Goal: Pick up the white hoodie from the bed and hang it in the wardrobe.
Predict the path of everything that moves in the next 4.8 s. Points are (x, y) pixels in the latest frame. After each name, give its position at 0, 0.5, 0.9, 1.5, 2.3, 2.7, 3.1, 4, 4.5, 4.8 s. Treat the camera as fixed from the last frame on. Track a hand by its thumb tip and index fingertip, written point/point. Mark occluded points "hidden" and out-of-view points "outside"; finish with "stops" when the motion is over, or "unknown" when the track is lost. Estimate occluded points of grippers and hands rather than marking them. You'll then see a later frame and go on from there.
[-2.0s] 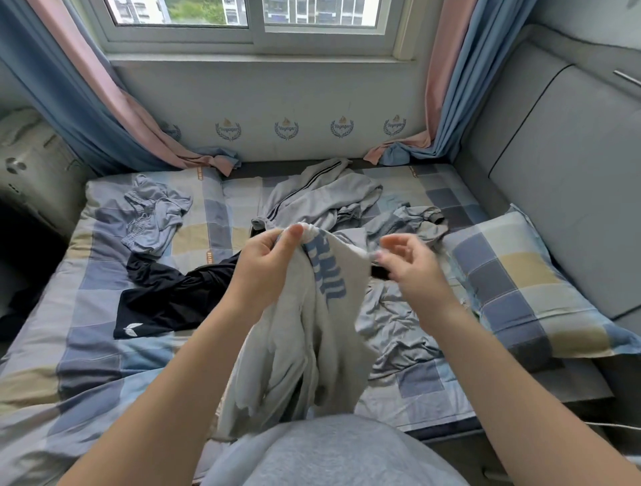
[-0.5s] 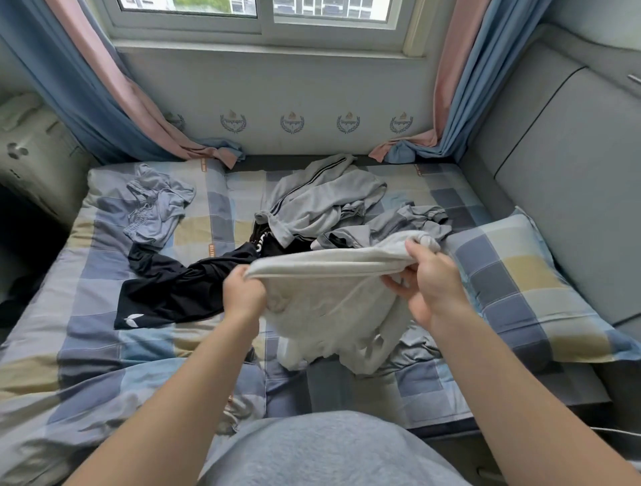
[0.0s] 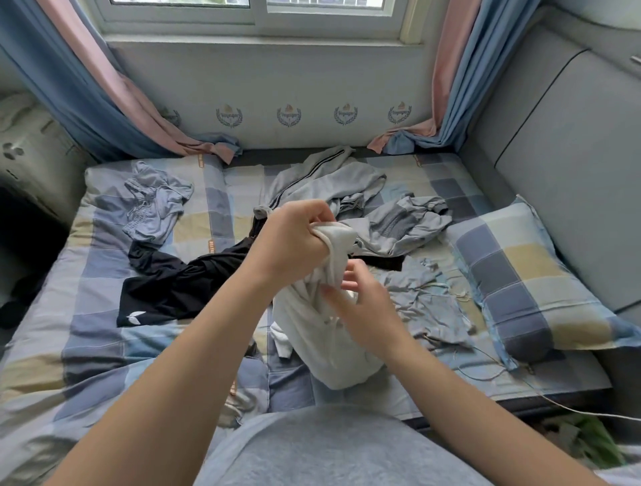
white hoodie with blue lettering: (319, 321) (326, 307) (350, 287) (361, 275) (303, 278) (300, 301) (324, 311) (322, 307) (316, 320) (337, 320)
left hand: (331, 234)/(332, 235) (281, 239)/(281, 219) (337, 298)/(308, 324) (356, 314)/(365, 319) (273, 209)/(289, 207) (296, 227)/(310, 220) (289, 296)/(284, 279) (310, 273)/(313, 261) (313, 278)/(318, 271) (310, 316)/(311, 318)
right hand: (320, 284)/(327, 274) (384, 251)/(370, 259) (408, 213)/(390, 210) (434, 196)/(415, 189) (388, 257)/(395, 257) (302, 288)/(295, 328) (383, 293)/(389, 285) (369, 291)/(352, 308) (347, 319)/(346, 323) (406, 285)/(415, 284)

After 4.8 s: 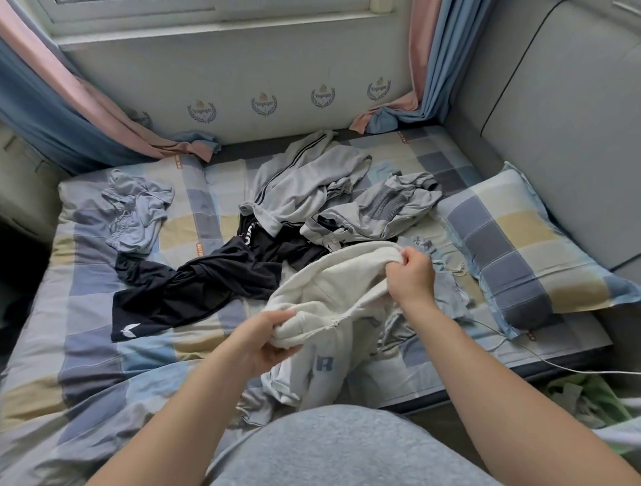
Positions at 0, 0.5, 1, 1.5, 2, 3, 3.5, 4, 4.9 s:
white hoodie with blue lettering: (325, 316) (335, 325) (336, 331) (341, 371) outside hidden hidden hidden hidden
left hand: (297, 315)/(300, 317) (290, 300)/(302, 297) (302, 316)/(313, 324) (305, 332)/(311, 327) outside unknown
right hand: (394, 272)/(402, 271) (409, 307)/(399, 309) (391, 314)/(376, 317) (426, 390)/(431, 372) outside unknown

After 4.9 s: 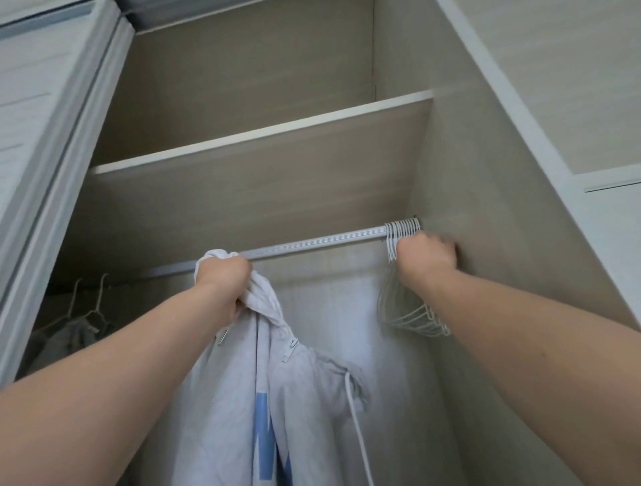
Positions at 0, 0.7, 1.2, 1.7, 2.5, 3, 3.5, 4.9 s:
white hoodie with blue lettering: (265, 396) (226, 415) (112, 450) hidden hidden hidden hidden hidden
white wire hanger: (399, 286) (384, 258) (363, 222) (336, 261) hidden hidden hidden hidden
left hand: (242, 264)/(242, 262) (221, 261)/(215, 256) (116, 212)/(105, 215) unknown
right hand: (413, 254)/(409, 246) (411, 240)/(411, 232) (425, 254)/(420, 250) (311, 115)/(300, 121) unknown

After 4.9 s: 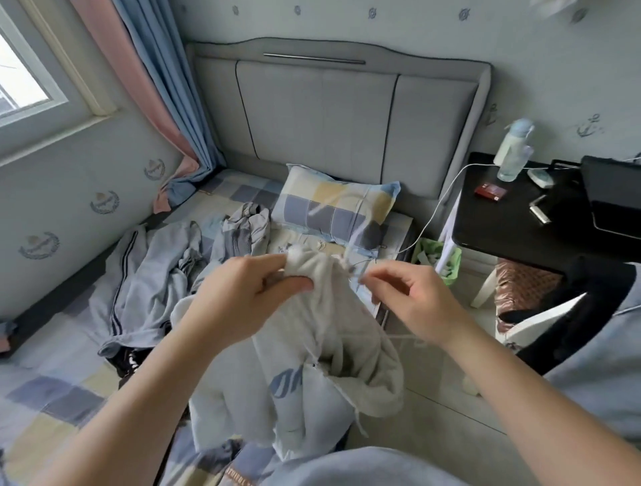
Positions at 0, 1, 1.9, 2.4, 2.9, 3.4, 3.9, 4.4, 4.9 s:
white hoodie with blue lettering: (301, 366) (290, 379) (306, 379) (369, 372) (349, 362) (337, 376) (353, 379) (332, 377) (337, 343)
white wire hanger: (351, 269) (302, 274) (325, 280) (346, 268) (351, 258) (348, 277) (346, 278) (337, 262) (360, 227)
left hand: (314, 284)/(262, 294) (276, 298)/(241, 326) (298, 317)/(261, 341) (344, 348)/(314, 304) (298, 297)/(315, 294) (303, 323)/(298, 327) (268, 284)/(264, 277) (281, 277)/(268, 304) (274, 312)/(249, 321)
right hand: (367, 282)/(358, 282) (359, 365)/(357, 364) (346, 295)/(333, 300) (345, 294)/(331, 284) (333, 258)/(347, 284) (324, 279)/(342, 303) (326, 281)/(332, 290) (319, 261)/(314, 275) (338, 222)/(340, 235)

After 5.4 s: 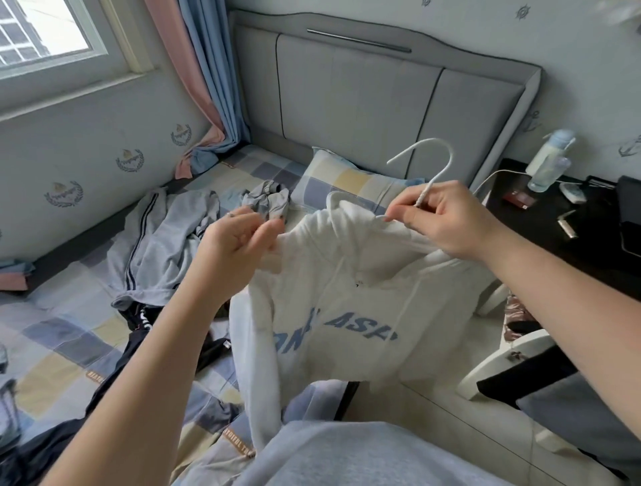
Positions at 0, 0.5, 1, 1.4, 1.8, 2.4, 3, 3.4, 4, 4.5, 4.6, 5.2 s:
white hoodie with blue lettering: (346, 306) (353, 322) (350, 326) (331, 328) (338, 329) (345, 345) (316, 321) (314, 320) (313, 328) (302, 322) (306, 319) (327, 311)
white wire hanger: (413, 208) (387, 219) (400, 214) (405, 228) (396, 227) (384, 231) (320, 215) (323, 222) (321, 229) (309, 218) (302, 214) (306, 209)
left hand: (281, 221)/(273, 248) (287, 259)/(299, 253) (293, 265)/(298, 227) (200, 250)/(213, 240) (260, 268)/(266, 262) (304, 261)/(281, 273) (252, 237)/(225, 262) (256, 240)/(226, 261) (253, 245)/(225, 267) (240, 234)/(214, 258) (235, 229)/(207, 256) (244, 227)/(204, 251)
right hand: (388, 209)/(385, 220) (364, 223)/(361, 233) (375, 212)/(371, 224) (377, 231)/(373, 241) (371, 230)/(366, 240) (363, 235)/(360, 247) (415, 261)/(415, 254) (410, 251)/(403, 255) (399, 252)/(389, 248) (404, 263)/(402, 259) (409, 268)/(408, 265) (445, 193)/(450, 199)

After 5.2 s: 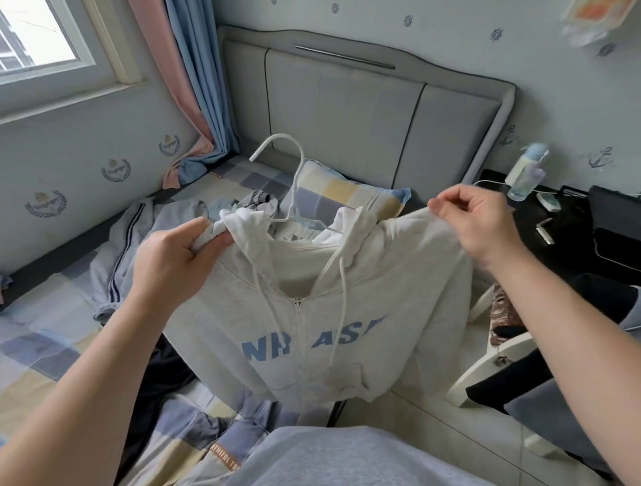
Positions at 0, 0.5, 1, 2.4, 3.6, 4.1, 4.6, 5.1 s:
white hoodie with blue lettering: (316, 316) (319, 321) (411, 346) outside hidden hidden hidden hidden
white wire hanger: (294, 215) (319, 215) (446, 270) hidden hidden hidden hidden hidden
left hand: (233, 233)/(193, 257) (257, 234)/(222, 259) (381, 261)/(350, 276) outside unknown
right hand: (427, 200)/(432, 205) (409, 241)/(397, 243) (524, 321)/(533, 350) unknown

